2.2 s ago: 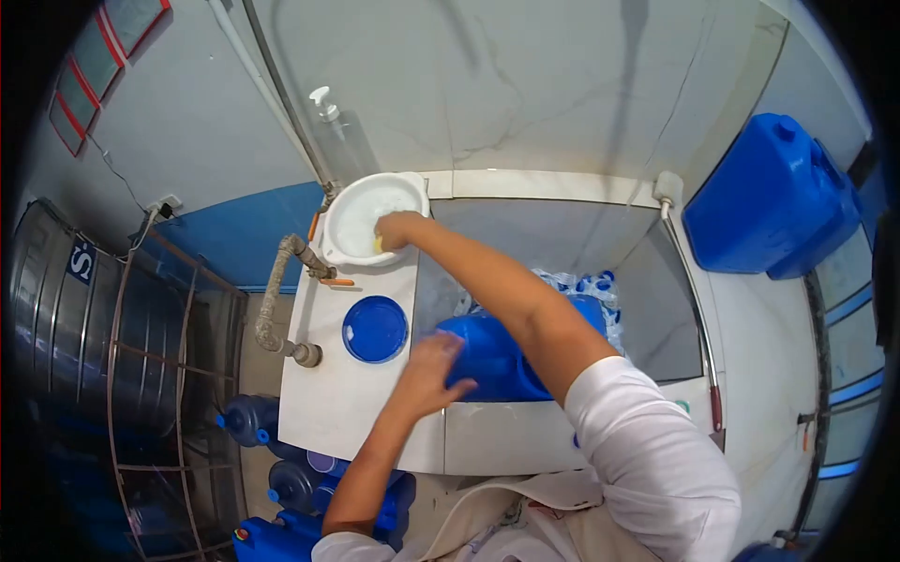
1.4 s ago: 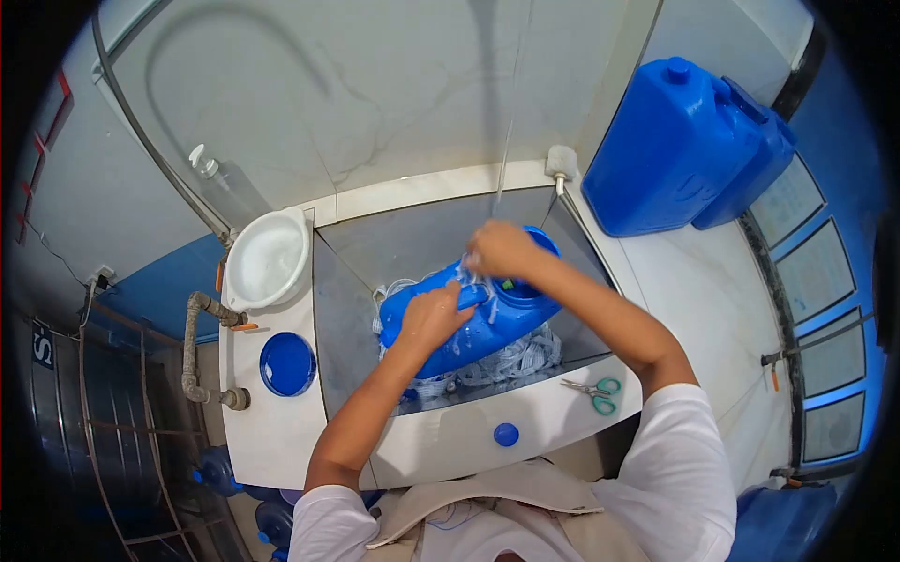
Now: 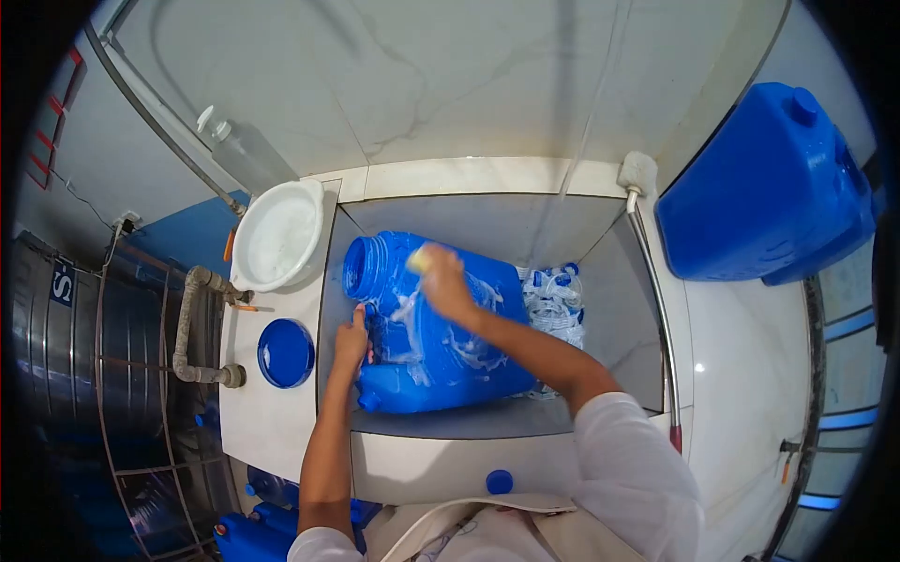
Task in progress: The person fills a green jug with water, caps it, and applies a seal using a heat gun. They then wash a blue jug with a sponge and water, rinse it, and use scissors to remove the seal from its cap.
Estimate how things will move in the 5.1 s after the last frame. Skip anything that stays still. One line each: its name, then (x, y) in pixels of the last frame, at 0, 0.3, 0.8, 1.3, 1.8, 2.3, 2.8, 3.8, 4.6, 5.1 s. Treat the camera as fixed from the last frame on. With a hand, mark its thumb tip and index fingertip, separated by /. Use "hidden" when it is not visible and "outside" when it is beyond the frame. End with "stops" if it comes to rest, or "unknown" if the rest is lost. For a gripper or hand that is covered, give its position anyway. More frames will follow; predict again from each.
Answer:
blue wide-mouth plastic jug: (439, 326) (437, 323) (436, 323) (464, 330) (461, 330) (473, 327) (465, 324) (500, 331) (504, 329) (467, 351)
yellow sponge: (419, 261) (486, 353) (502, 339) (528, 307) (454, 225) (498, 227) (485, 224) (580, 243) (551, 277) (528, 305)
left hand: (360, 299)/(367, 330) (361, 298)/(371, 328) (360, 297)/(372, 322) (409, 290)/(403, 278) (418, 292)/(405, 274) (444, 302)/(433, 280) (414, 270)/(404, 271) (490, 292)/(448, 294) (517, 314)/(486, 312) (458, 338)/(440, 320)
right hand: (429, 271)/(428, 253) (477, 361)/(488, 335) (489, 338)/(499, 325) (515, 301)/(510, 296) (452, 232)/(456, 219) (492, 225)/(480, 229) (486, 234)/(488, 224) (585, 250)/(585, 235) (492, 188)/(485, 224) (518, 293)/(520, 308)

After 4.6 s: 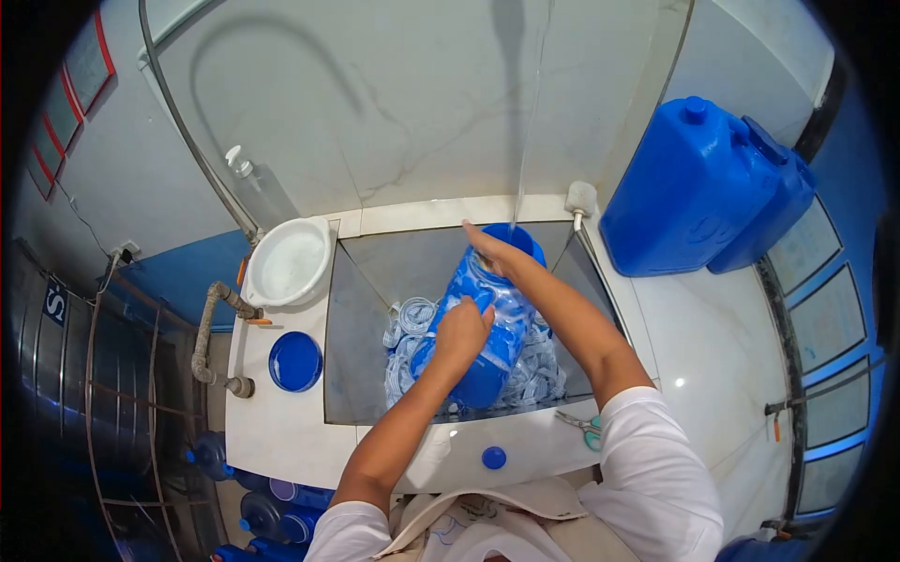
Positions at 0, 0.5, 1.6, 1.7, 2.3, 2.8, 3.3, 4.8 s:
blue wide-mouth plastic jug: (481, 316) (454, 330) (425, 419) (425, 425) (444, 388) (446, 352) (479, 313) (483, 316)
yellow sponge: (513, 275) (496, 294) hidden hidden hidden (574, 228) (512, 202) hidden
left hand: (489, 302)/(466, 306) (447, 319)/(432, 309) (422, 487)/(418, 487) (431, 478)/(426, 476) (455, 425)/(447, 409) (432, 374)/(418, 362) (462, 304)/(439, 293) (469, 303)/(449, 303)
right hand: (463, 214)/(460, 246) (488, 284)/(491, 295) (519, 400)/(517, 393) (523, 399)/(521, 391) (536, 410)/(531, 402) (583, 234)/(579, 232) (516, 207)/(510, 211) (501, 204)/(497, 210)

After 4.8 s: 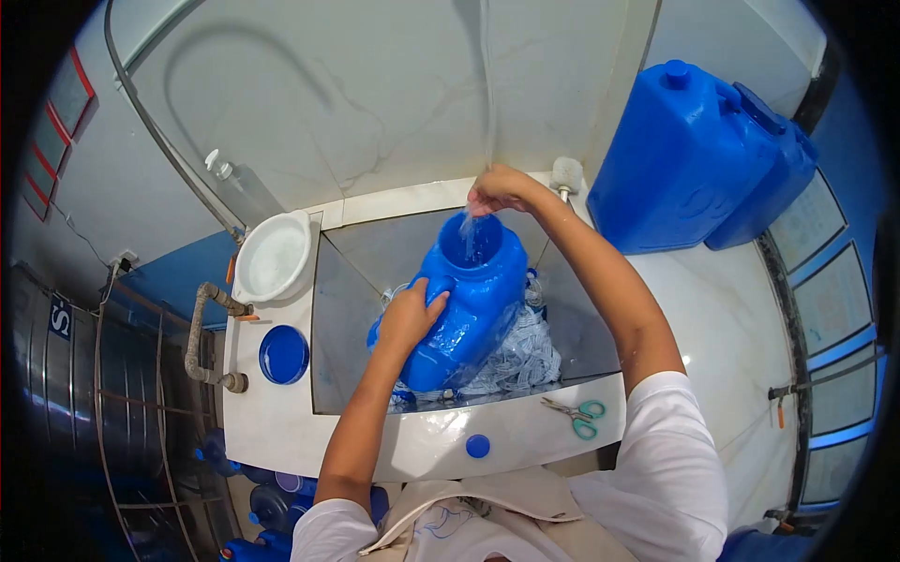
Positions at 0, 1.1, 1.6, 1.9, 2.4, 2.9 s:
blue wide-mouth plastic jug: (458, 302) (489, 277) (475, 289) (459, 294) (468, 300) (464, 301)
left hand: (443, 289)/(424, 290) (489, 224)/(492, 207) (468, 228)/(461, 217) (442, 265)/(423, 263) (447, 266)/(434, 256) (432, 276)/(423, 270)
right hand: (472, 186)/(469, 192) (470, 180)/(465, 190) (476, 185)/(468, 193) (476, 186)/(473, 194) (470, 173)/(464, 175) (511, 256)/(512, 264)

